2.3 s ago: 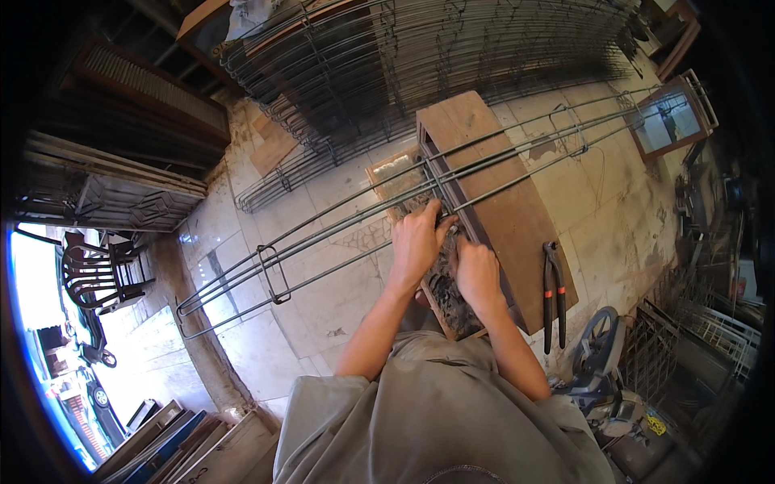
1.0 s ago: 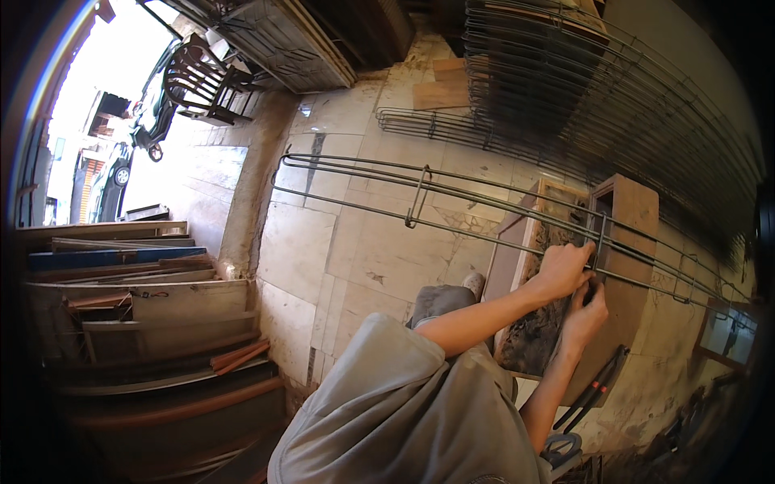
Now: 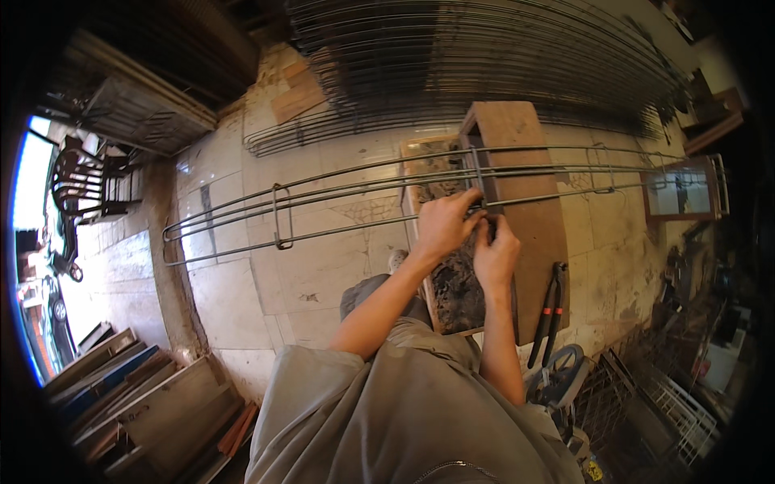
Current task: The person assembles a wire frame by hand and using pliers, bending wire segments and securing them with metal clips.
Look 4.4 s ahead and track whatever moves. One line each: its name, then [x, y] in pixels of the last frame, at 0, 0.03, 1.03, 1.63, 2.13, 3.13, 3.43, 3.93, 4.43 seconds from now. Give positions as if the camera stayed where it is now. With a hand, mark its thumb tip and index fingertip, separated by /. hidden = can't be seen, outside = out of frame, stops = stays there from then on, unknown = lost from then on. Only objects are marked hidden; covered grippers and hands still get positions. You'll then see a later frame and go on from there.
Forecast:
right hand: [484, 220]/[485, 220] [484, 220]/[485, 221] [482, 220]/[486, 213] [485, 227]/[488, 223] [490, 224]/[493, 222] [498, 212]/[502, 212] [502, 182]/[511, 184] [487, 176]/[494, 173] [489, 172]/[492, 163]

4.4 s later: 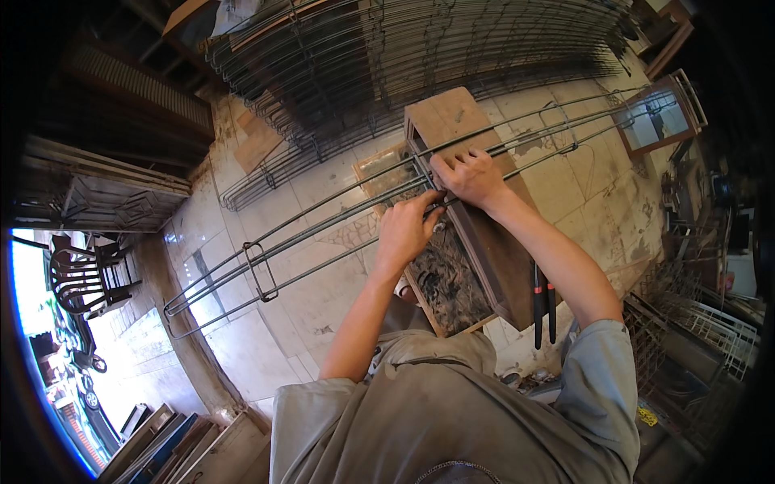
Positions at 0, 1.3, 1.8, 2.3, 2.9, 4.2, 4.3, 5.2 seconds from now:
small coil of tie wire: [436, 207] [437, 203] [432, 202] [427, 203] [419, 207] stops
left hand: [441, 211]/[438, 197] [446, 208]/[439, 194] [445, 209]/[438, 195] [443, 211]/[441, 194] [435, 214]/[431, 196] [437, 215]/[425, 199] [438, 215]/[427, 198] [437, 204]/[427, 178]
right hand: [439, 170]/[439, 160] [437, 160]/[443, 146] [443, 212]/[442, 200] [436, 208]/[435, 186] [434, 210]/[434, 206] [436, 225]/[438, 209] [436, 221]/[438, 207] [453, 218]/[457, 221]

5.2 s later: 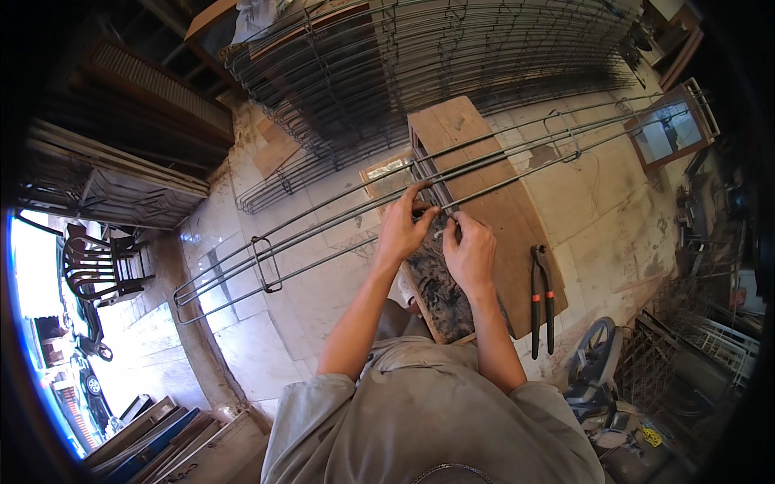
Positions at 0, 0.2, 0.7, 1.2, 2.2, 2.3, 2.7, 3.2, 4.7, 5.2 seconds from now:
black pliers with orange bands: [542, 295] [542, 295] [542, 295] [542, 295] [542, 295] [542, 295] [542, 295] [542, 295] [546, 295] [565, 289]
small coil of tie wire: [423, 213] [424, 213] [427, 210] [435, 222] [422, 208] [422, 207] [443, 200] hidden [439, 209] [448, 196]
left hand: [437, 209]/[428, 183] [436, 207]/[427, 185] [439, 213]/[429, 204] [437, 224]/[440, 211] [436, 201]/[428, 208] [436, 199]/[428, 208] [445, 198]/[437, 200] [476, 202]/[474, 199] [429, 214]/[442, 206] [439, 214]/[444, 207]
right hand: [451, 222]/[455, 226] [452, 221]/[455, 224] [453, 201]/[455, 202] [460, 210]/[460, 205] [448, 211]/[448, 199] [449, 208]/[449, 198] [463, 219]/[457, 197] [445, 232]/[446, 214] [530, 336]/[553, 324] [567, 319]/[567, 316]

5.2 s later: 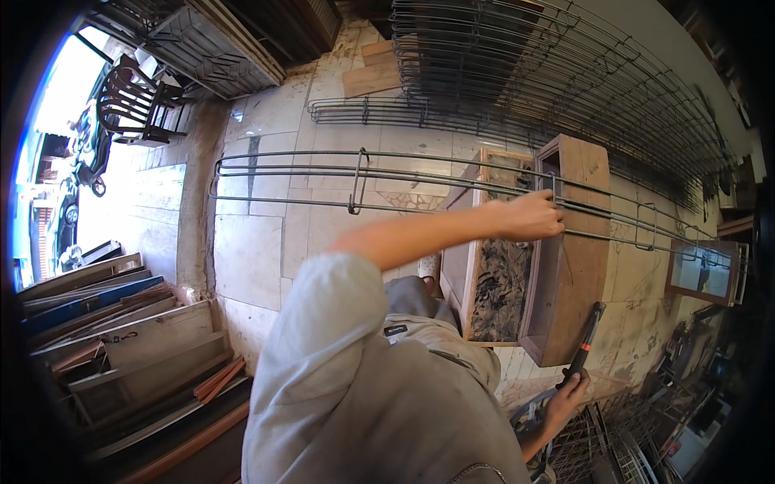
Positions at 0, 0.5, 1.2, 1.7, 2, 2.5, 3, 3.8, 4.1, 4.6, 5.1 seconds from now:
black pliers with orange bands: [585, 346] [609, 321] [588, 263] [580, 247] [583, 250] [581, 244] [589, 252] [604, 245] [600, 245] [598, 252] [602, 252]
long steel wire frame: [542, 196] [542, 196] [548, 207] [547, 210] [551, 211] [549, 208] [554, 211] [553, 206] [552, 205] [556, 207] [559, 212]
small coil of tie wire: [557, 220] [483, 295] [525, 243] [528, 247] [531, 242] [532, 248] [534, 248] [543, 248] [544, 244] [545, 247] [543, 254]
left hand: [541, 230]/[548, 227] [492, 301]/[490, 297] [543, 240]/[544, 233] [543, 238]/[550, 237] [547, 236]/[553, 236] [549, 253]/[551, 240] [551, 252]/[549, 237] [558, 248]/[559, 236] [560, 245]/[558, 232] [558, 249]/[558, 237] [558, 254]/[557, 244]
right hand: [577, 371]/[575, 368] [598, 367]/[598, 347] [594, 333]/[603, 306] [602, 310]/[607, 289] [611, 308]/[613, 286] [610, 300]/[613, 284] [614, 301]/[621, 288] [632, 247]/[643, 266] [630, 240]/[637, 250] [625, 299]/[632, 247] [636, 286]/[633, 240]

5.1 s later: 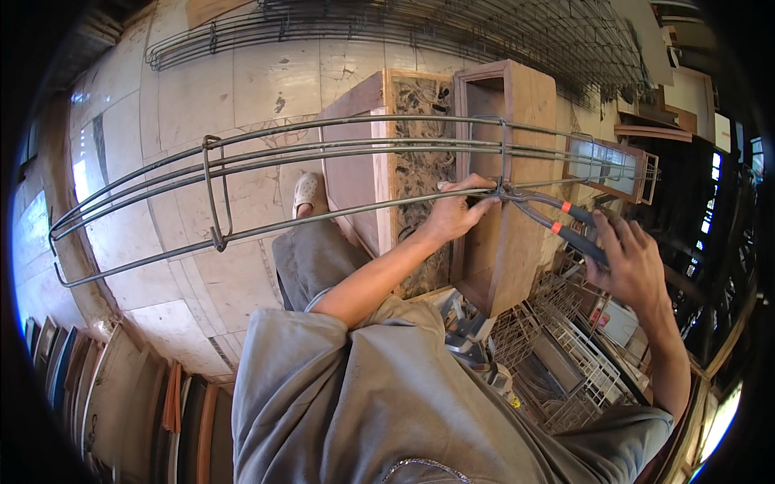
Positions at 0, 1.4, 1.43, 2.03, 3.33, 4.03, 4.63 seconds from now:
black pliers with orange bands: [561, 217] [564, 193] [564, 193] [566, 204] [554, 232] [554, 226] [550, 234]
right hand: [597, 255]/[601, 212] [590, 215]/[592, 181] [590, 214]/[592, 181] [599, 238]/[602, 207] [575, 269]/[579, 228] [578, 265]/[590, 234] [570, 278]/[581, 238]

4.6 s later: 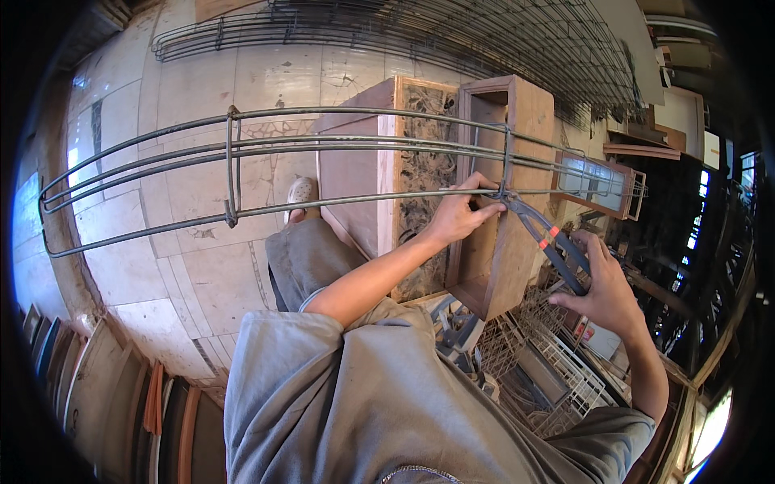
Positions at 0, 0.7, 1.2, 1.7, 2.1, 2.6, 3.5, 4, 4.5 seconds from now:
black pliers with orange bands: [549, 237] [552, 229] [544, 242] [547, 234] [548, 237] [537, 248] [535, 273] [500, 270] [505, 258]
long steel wire frame: [494, 155] [495, 157] [495, 156] [496, 156] [498, 157] [496, 157] [495, 158] [494, 158] [472, 139]
small coil of tie wire: [477, 203] [476, 210] [476, 207] [476, 204] [477, 210] [474, 205] [468, 211] [453, 248] [459, 173]
left hand: [500, 209]/[490, 192] [504, 217]/[493, 191] [504, 216]/[492, 189] [503, 210]/[488, 190] [505, 218]/[490, 190] [500, 212]/[490, 189] [494, 212]/[486, 190] [469, 242]/[470, 224] [468, 183]/[453, 167]
right hand: [567, 279]/[577, 241] [572, 267]/[587, 230] [577, 246]/[553, 269] [575, 282]/[578, 242] [585, 252]/[575, 252] [548, 303]/[550, 273] [550, 305]/[531, 308] [500, 300]/[489, 298] [489, 288]/[515, 278]

